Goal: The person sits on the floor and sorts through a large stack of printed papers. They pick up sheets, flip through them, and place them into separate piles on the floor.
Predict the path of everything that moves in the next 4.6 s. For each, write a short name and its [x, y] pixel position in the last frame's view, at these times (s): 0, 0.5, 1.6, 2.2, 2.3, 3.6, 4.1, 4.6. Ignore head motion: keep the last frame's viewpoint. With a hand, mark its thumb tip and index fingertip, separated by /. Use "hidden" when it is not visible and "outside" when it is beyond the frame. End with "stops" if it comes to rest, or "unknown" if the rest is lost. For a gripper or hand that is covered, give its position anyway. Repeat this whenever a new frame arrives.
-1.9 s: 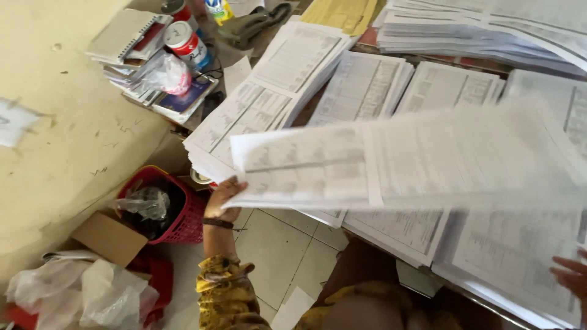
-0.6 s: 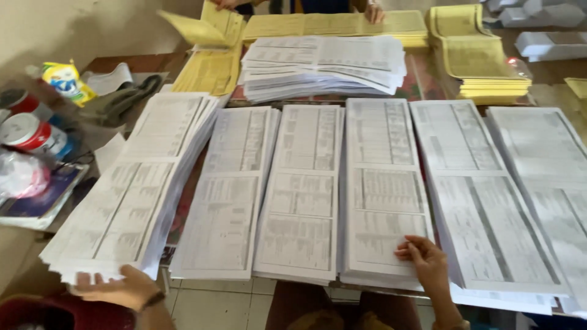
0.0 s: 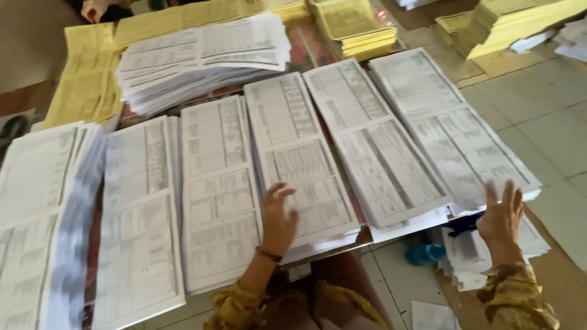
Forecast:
set of long printed white sheets: [443, 117] [443, 105] [342, 107] [308, 114] [296, 102] [285, 148] [204, 128] [202, 195]
left hand: [291, 207]/[295, 191] [382, 233]/[387, 217] [303, 243]/[306, 236] [262, 242]/[239, 214] [255, 255]/[233, 228] [135, 297]/[138, 286] [189, 285]/[188, 273] [168, 329]/[167, 322]
right hand: [493, 212]/[491, 178] [496, 165]/[489, 163] [336, 199]/[318, 193] [332, 135]/[322, 118] [316, 134]/[299, 115] [289, 154]/[289, 145] [166, 197]/[161, 184] [191, 295]/[168, 297]

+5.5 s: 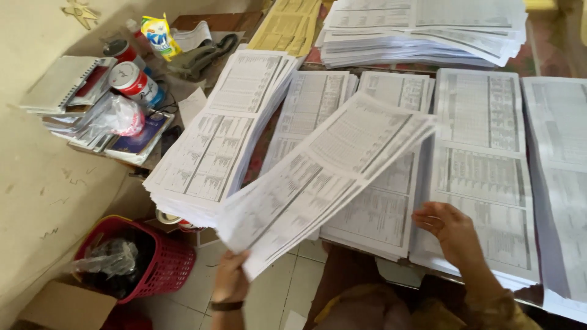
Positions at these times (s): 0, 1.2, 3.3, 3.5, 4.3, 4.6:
set of long printed white sheets: [326, 172] [407, 206] [361, 188] [303, 126] [226, 114] [229, 118]
left hand: [251, 251]/[251, 231] [277, 192]/[278, 185] [233, 194]/[234, 197] [189, 198]/[194, 190] [175, 195]/[180, 194] [171, 191]/[174, 189]
right hand: [437, 204]/[422, 207] [567, 245]/[573, 254] unknown

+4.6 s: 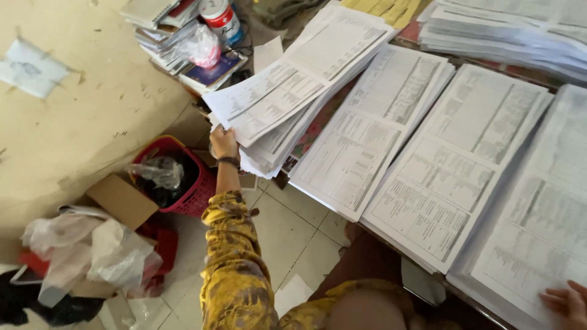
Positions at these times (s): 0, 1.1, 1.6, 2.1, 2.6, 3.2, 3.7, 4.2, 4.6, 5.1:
set of long printed white sheets: hidden outside outside outside outside [553, 174] [497, 186] [558, 85] [406, 134] [382, 146]
left hand: [232, 129]/[234, 128] [496, 217]/[516, 206] outside outside [491, 277]/[501, 274] [381, 230]/[387, 227] [354, 226]/[354, 181] [346, 170]/[355, 160] [347, 234]/[354, 226] [316, 214]/[325, 202]
right hand: [572, 288]/[565, 282] outside outside outside [503, 303]/[497, 288] [464, 226]/[454, 221] [552, 206]/[553, 198] outside [362, 187]/[342, 175] [334, 219]/[310, 195]

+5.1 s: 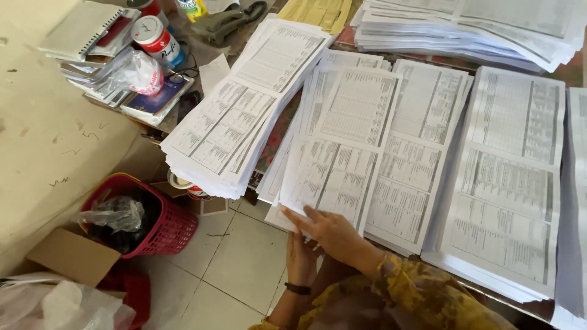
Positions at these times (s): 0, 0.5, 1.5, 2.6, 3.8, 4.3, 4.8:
set of long printed white sheets: [344, 147] [330, 152] [432, 168] [393, 212] [412, 196] [323, 112] [251, 86]
left hand: [295, 226]/[301, 211] [271, 229]/[276, 213] [281, 151]/[274, 167] [296, 168]/[290, 170] [291, 169]/[295, 164] [220, 178]/[215, 174] [210, 162]/[207, 160]
right hand: [314, 227]/[285, 209] [416, 186]/[410, 183] outside [534, 250]/[550, 235] unknown

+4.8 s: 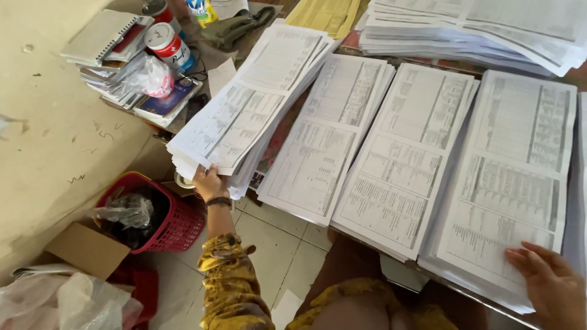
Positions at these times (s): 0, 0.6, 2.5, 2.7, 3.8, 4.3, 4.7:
set of long printed white sheets: hidden outside outside [561, 205] [429, 174] [484, 104] [378, 149]
left hand: [215, 166]/[213, 163] [218, 181]/[194, 173] [451, 268]/[460, 266] [470, 275]/[473, 263] [323, 234]/[315, 198] [325, 193]/[334, 183] [332, 249]/[339, 238]
right hand: [520, 248]/[521, 245] [541, 266]/[547, 256] [557, 280]/[561, 265] [475, 283]/[476, 263] [453, 200]/[448, 198] [524, 110]/[534, 96] [349, 207]/[327, 197]

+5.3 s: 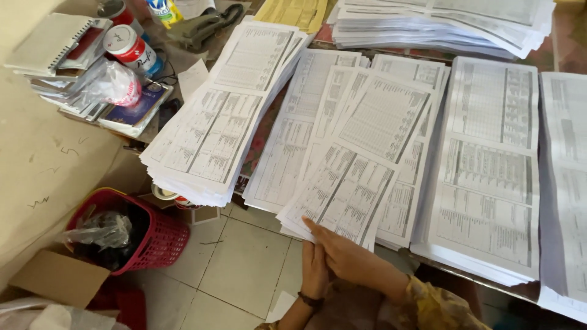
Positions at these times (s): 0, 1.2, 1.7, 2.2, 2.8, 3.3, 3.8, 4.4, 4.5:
set of long printed white sheets: [362, 154] [334, 184] [403, 161] [402, 179] [381, 207] [386, 204] [362, 159] [220, 96] [222, 96]
left hand: [317, 235]/[318, 219] [216, 238]/[224, 228] [256, 172]/[259, 167] [281, 168]/[273, 152] [282, 175]/[277, 177] [275, 176]/[272, 167] [235, 184]/[238, 173] [176, 175]/[167, 185] [177, 175]/[170, 187]
right hand: [321, 252]/[305, 218] [536, 172]/[489, 177] outside [539, 226]/[553, 210] [514, 232]/[528, 216] [527, 231]/[532, 212] [518, 213]/[506, 200] [502, 232]/[495, 230] [502, 233]/[495, 230]

